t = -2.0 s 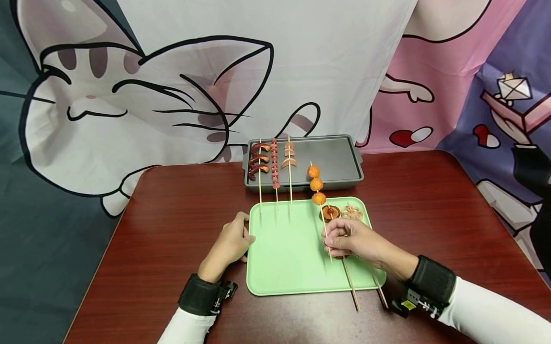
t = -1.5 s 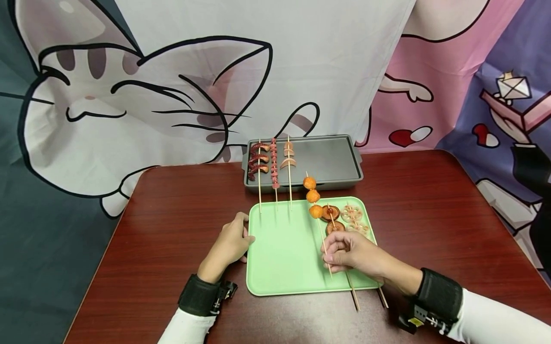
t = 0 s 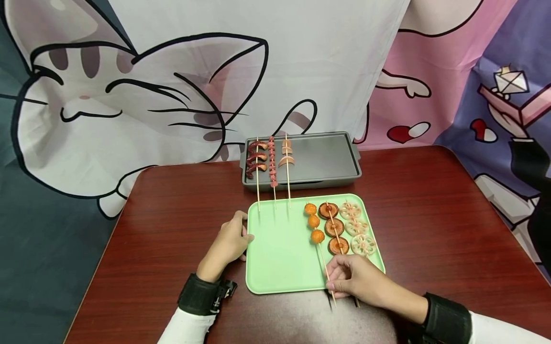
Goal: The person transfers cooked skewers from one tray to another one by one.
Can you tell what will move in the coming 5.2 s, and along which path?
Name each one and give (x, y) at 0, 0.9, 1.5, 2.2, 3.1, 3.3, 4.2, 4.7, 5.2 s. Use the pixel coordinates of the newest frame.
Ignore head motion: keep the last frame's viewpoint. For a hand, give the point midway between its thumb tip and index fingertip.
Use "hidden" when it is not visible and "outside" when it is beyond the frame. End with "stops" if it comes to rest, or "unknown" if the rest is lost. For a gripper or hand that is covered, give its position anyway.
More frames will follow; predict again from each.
right hand: (320, 283) (319, 284) (322, 282) (323, 246) (355, 209) (359, 212) (365, 225) (364, 229) (363, 230)

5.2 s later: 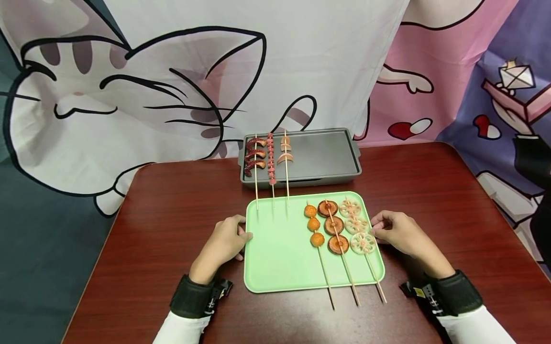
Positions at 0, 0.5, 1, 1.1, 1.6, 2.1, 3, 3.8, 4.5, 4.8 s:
left hand: (244, 227) (239, 223) (229, 206) (229, 203) (243, 185) (260, 177) (250, 184) (251, 191) (250, 190) (250, 195)

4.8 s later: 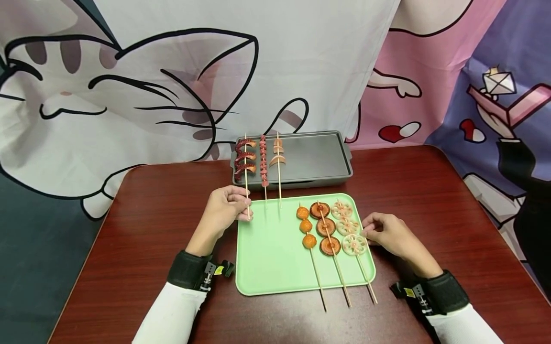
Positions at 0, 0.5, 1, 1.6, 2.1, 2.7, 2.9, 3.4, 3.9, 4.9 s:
octopus tentacle skewer: (246, 168) (244, 178) (245, 191) (247, 206) (250, 220) (263, 235) (267, 238) (279, 239) (284, 240) (287, 241)
left hand: (243, 197) (241, 210) (244, 225) (246, 245) (251, 259) (264, 278) (267, 281) (276, 277) (283, 278) (278, 264)

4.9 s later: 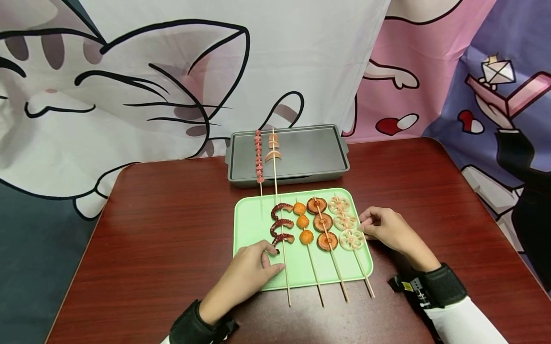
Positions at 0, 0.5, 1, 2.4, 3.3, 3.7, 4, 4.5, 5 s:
red diced meat skewer: (260, 168) (260, 168) (260, 168) (259, 168) (255, 172) (254, 177) (255, 186) (257, 202) (256, 218)
left hand: (274, 261) (252, 224) (246, 193) (254, 190) (256, 202) (255, 211) (254, 221) (255, 240) (255, 257)

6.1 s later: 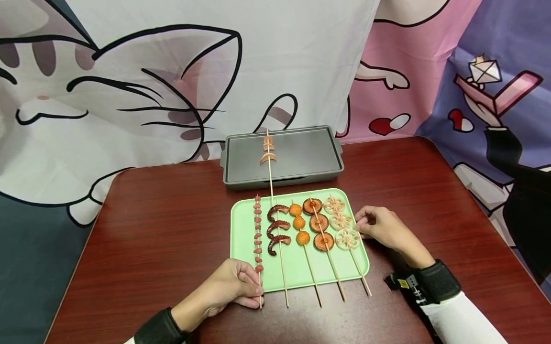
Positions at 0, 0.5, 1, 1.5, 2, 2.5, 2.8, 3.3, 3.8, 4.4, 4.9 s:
left hand: (256, 289) (258, 290) (261, 289) (260, 291) (259, 287) (247, 250) (245, 218) (248, 198) (257, 191) (264, 189) (267, 188)

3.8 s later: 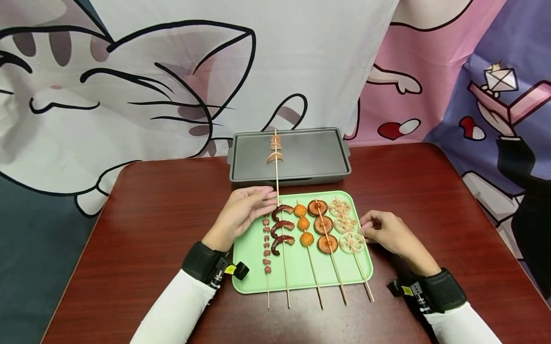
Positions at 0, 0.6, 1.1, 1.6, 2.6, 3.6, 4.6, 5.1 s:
pale sliced meat skewer: (276, 158) (275, 156) (275, 156) (272, 156) (264, 168) (253, 196) (249, 224) (252, 236)
left hand: (263, 189) (270, 189) (273, 188) (272, 192) (261, 215) (248, 250) (247, 280) (245, 290)

